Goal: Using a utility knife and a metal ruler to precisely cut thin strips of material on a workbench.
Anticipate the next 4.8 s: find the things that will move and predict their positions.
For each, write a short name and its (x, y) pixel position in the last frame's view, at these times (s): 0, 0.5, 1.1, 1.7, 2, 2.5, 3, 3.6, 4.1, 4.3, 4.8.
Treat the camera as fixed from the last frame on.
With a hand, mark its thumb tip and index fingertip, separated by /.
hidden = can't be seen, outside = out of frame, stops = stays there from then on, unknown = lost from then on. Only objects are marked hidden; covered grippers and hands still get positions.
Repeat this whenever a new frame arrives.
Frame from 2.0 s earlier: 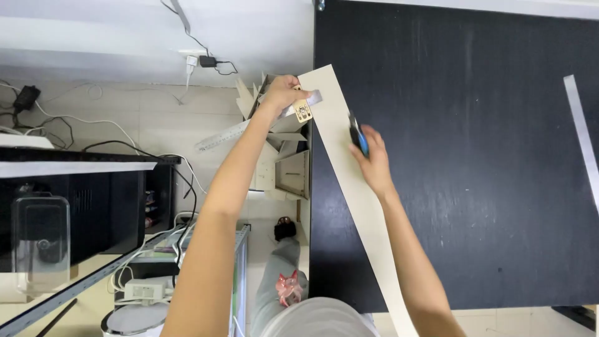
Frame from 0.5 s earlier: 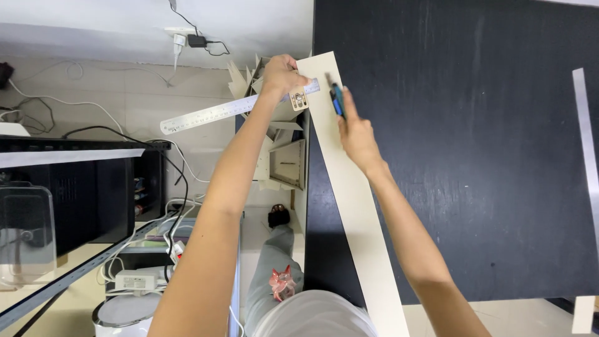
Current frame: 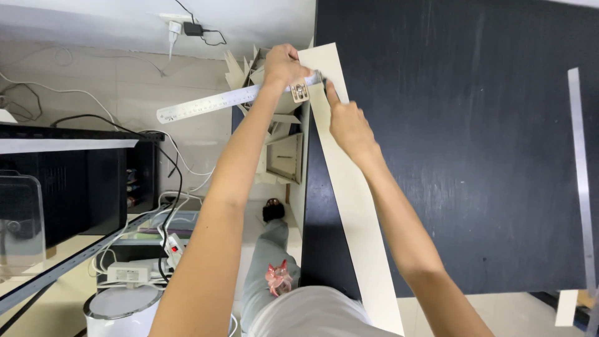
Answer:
long cream cardboard strip: (354, 192) (353, 193) (351, 183) (325, 196) (324, 198) (319, 184) (317, 184) (326, 186) (331, 155) (341, 169) (382, 225)
blue and black utility knife: (326, 86) (393, 168) (394, 243) (363, 232) (360, 237) (332, 221) (327, 231) (391, 323) (417, 247) (422, 250) (437, 266)
short steel ruler with brass stop: (239, 97) (236, 85) (248, 189) (246, 212) (245, 216) (241, 212) (240, 210) (243, 205) (227, 263) (273, 322) outside
left hand: (310, 76)/(299, 63) (306, 63)/(299, 53) (314, 171)/(296, 143) (314, 193)/(306, 179) (312, 194)/(303, 183) (310, 191)/(299, 181) (310, 188)/(296, 182) (313, 179)/(298, 175) (312, 250)/(302, 237) (351, 296)/(341, 283) (429, 322)/(415, 313)
right hand: (348, 117)/(329, 81) (377, 190)/(393, 192) (364, 257)/(389, 249) (336, 250)/(356, 245) (333, 254)/(352, 250) (333, 241)/(340, 217) (334, 255)/(331, 224) outside/(381, 336) (399, 266)/(413, 262) (411, 270)/(422, 265) (438, 284)/(444, 270)

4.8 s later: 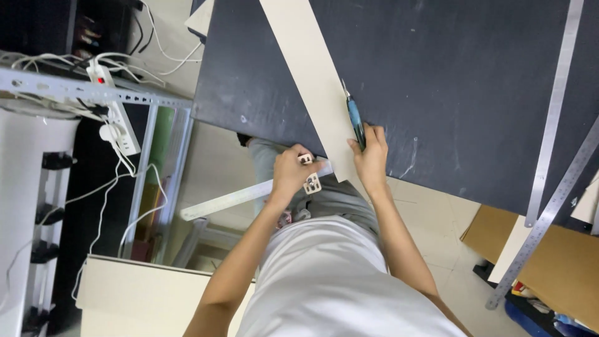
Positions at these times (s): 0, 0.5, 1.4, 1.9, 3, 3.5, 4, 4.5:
long cream cardboard strip: (299, 42) (310, 71) (315, 80) (319, 81) (288, 32) (282, 24) (424, 63) (345, 81)
blue and black utility knife: (355, 117) (360, 133) (369, 134) (374, 188) (365, 74) (264, 99) (318, 8) outside
short steel ruler with brass stop: (256, 191) (283, 206) (279, 201) (290, 205) (286, 206) (225, 228) (189, 303) (169, 109)
left hand: (323, 165)/(313, 158) (342, 168)/(319, 160) (339, 169)/(319, 159) (348, 169)/(326, 162) (346, 172)/(327, 165) (301, 196)/(290, 196) (209, 260)/(197, 276) (233, 60)/(215, 59)
right hand: (350, 140)/(361, 125) (356, 151)/(367, 136) (364, 156)/(372, 142) (384, 208)/(378, 187) (394, 102)/(392, 85) (290, 78)/(272, 78) (360, 53)/(371, 31) (336, 10)/(352, 0)

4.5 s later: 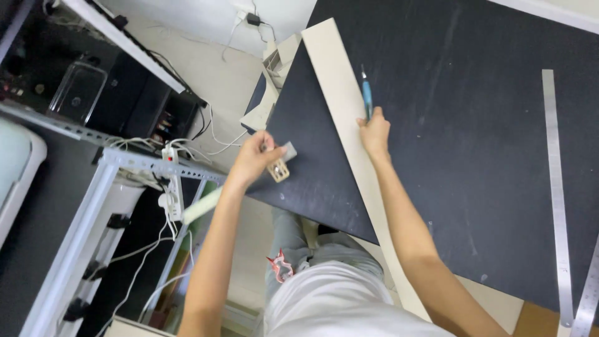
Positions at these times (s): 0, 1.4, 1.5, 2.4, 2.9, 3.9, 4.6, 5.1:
long cream cardboard strip: (367, 168) (328, 123) (327, 124) (325, 127) (324, 117) (301, 81) (294, 72) (296, 83)
blue and black utility knife: (367, 94) (343, 98) (344, 98) (309, 31) (364, 141) (347, 130) (319, 83) (312, 89)
short steel ruler with brass stop: (234, 183) (249, 43) (248, 43) (247, 41) (245, 27) (237, 87) (230, 94) (229, 96)
left hand: (285, 152)/(273, 151) (308, 30)/(301, 22) (308, 32)/(303, 25) (305, 33)/(297, 26) (301, 17)/(294, 13) (294, 79)/(285, 63) (290, 82)/(281, 70) (288, 87)/(280, 79)
right hand: (360, 120)/(372, 114) (332, 112)/(344, 113) (332, 112)/(345, 114) (317, 49)/(313, 31) (341, 153)/(357, 161) (328, 144)/(343, 143) (299, 99)/(307, 95) (298, 106)/(309, 106)

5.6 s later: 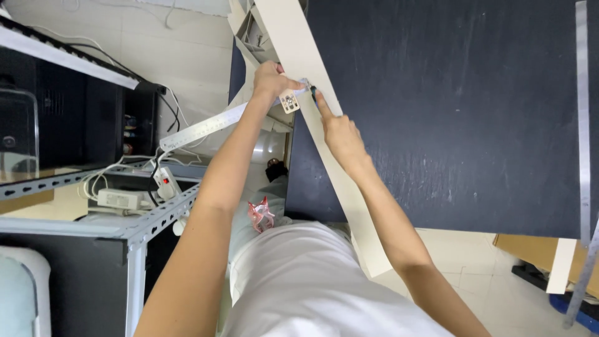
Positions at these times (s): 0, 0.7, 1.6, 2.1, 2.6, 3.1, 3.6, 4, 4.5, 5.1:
long cream cardboard strip: (309, 80) (316, 82) (372, 157) (372, 161) (389, 170) (398, 179) (396, 176) (398, 180) (397, 177) (387, 156)
blue and black utility knife: (314, 94) (415, 216) (443, 199) (444, 208) (464, 218) (455, 218) (477, 235) (469, 254) (484, 263) (483, 206)
short steel ruler with brass stop: (232, 116) (238, 115) (350, 272) (369, 267) (380, 264) (384, 265) (384, 270) stops
left hand: (305, 89)/(286, 77) (307, 86)/(290, 75) (406, 241)/(392, 232) (431, 242)/(400, 225) (442, 237)/(421, 227) (438, 238)/(417, 228) (436, 239)/(415, 233) (437, 239)/(416, 235) (435, 238)/(415, 233) (459, 252)/(441, 241)
right hand: (325, 120)/(317, 95) (399, 229)/(408, 229) (437, 215)/(449, 208) (441, 226)/(450, 217) (462, 238)/(473, 228) (457, 232)/(463, 222) (478, 251)/(482, 236) (484, 270)/(473, 253) (500, 280)/(485, 258) (463, 226)/(475, 221)

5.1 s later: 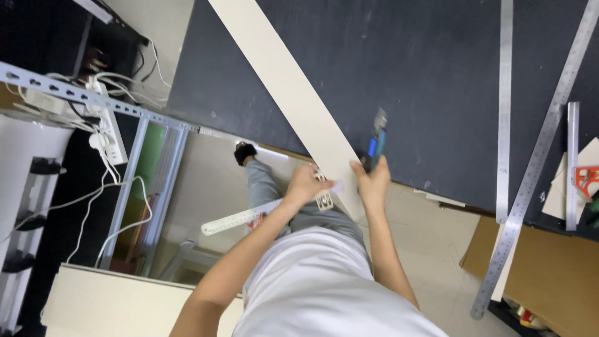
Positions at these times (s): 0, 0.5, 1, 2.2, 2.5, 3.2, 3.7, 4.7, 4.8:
long cream cardboard strip: (270, 61) (350, 33) outside outside outside (347, 44) (349, 42) (344, 43) (343, 37)
blue and black utility knife: (375, 142) (408, 142) (397, 151) (551, 203) (545, 216) (521, 258) (556, 233) (482, 183) (476, 186)
short steel ruler with brass stop: (270, 208) (265, 185) (368, 92) (466, 99) stops
medium steel ruler: (505, 103) (505, 103) (505, 103) (505, 103) (505, 103) (505, 103) (505, 103) (505, 103) (498, 63)
long steel ruler: (558, 108) (558, 108) (558, 108) (558, 113) (574, 66) (535, 36) (510, 37) (546, 56) (546, 56)
left hand: (338, 183)/(328, 175) (342, 164)/(339, 144) (377, 14)/(371, 19) (339, 76)/(334, 23) (336, 79)/(336, 17) (354, 120)/(345, 64) stops
right hand: (353, 163)/(367, 160) (382, 155)/(395, 154) (380, 160)/(390, 159) (523, 194)/(543, 215) (524, 204)/(525, 219) (501, 240)/(503, 249) (527, 214)/(533, 226) (476, 201)/(486, 196) (466, 205)/(481, 190)

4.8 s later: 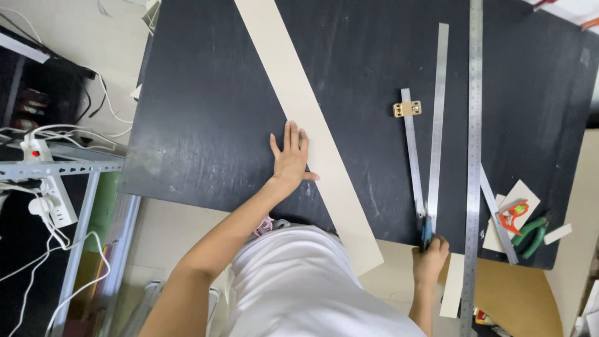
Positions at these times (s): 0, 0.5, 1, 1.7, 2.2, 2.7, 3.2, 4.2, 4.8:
long cream cardboard strip: (299, 103) (293, 92) (282, 62) (290, 57) stops
blue and black utility knife: (428, 232) (480, 263) (344, 147) (320, 118) (321, 127) stops
medium steel ruler: (437, 129) (449, 138) (269, 52) (273, 66) (274, 64) (277, 62) (271, 39) stops
left hand: (318, 180)/(302, 131) (285, 107)/(264, 64) (254, 46)/(240, 20) (271, 58)/outside (271, 59)/outside (273, 60)/outside (278, 60)/outside (278, 60)/(269, 6) (277, 59)/(269, 6)
right hand: (421, 250)/(432, 236) (456, 251)/(466, 259) (324, 153)/(335, 150) (324, 137)/(324, 115) (333, 149)/(325, 127) (335, 158)/(323, 130) (337, 161)/(324, 132) stops

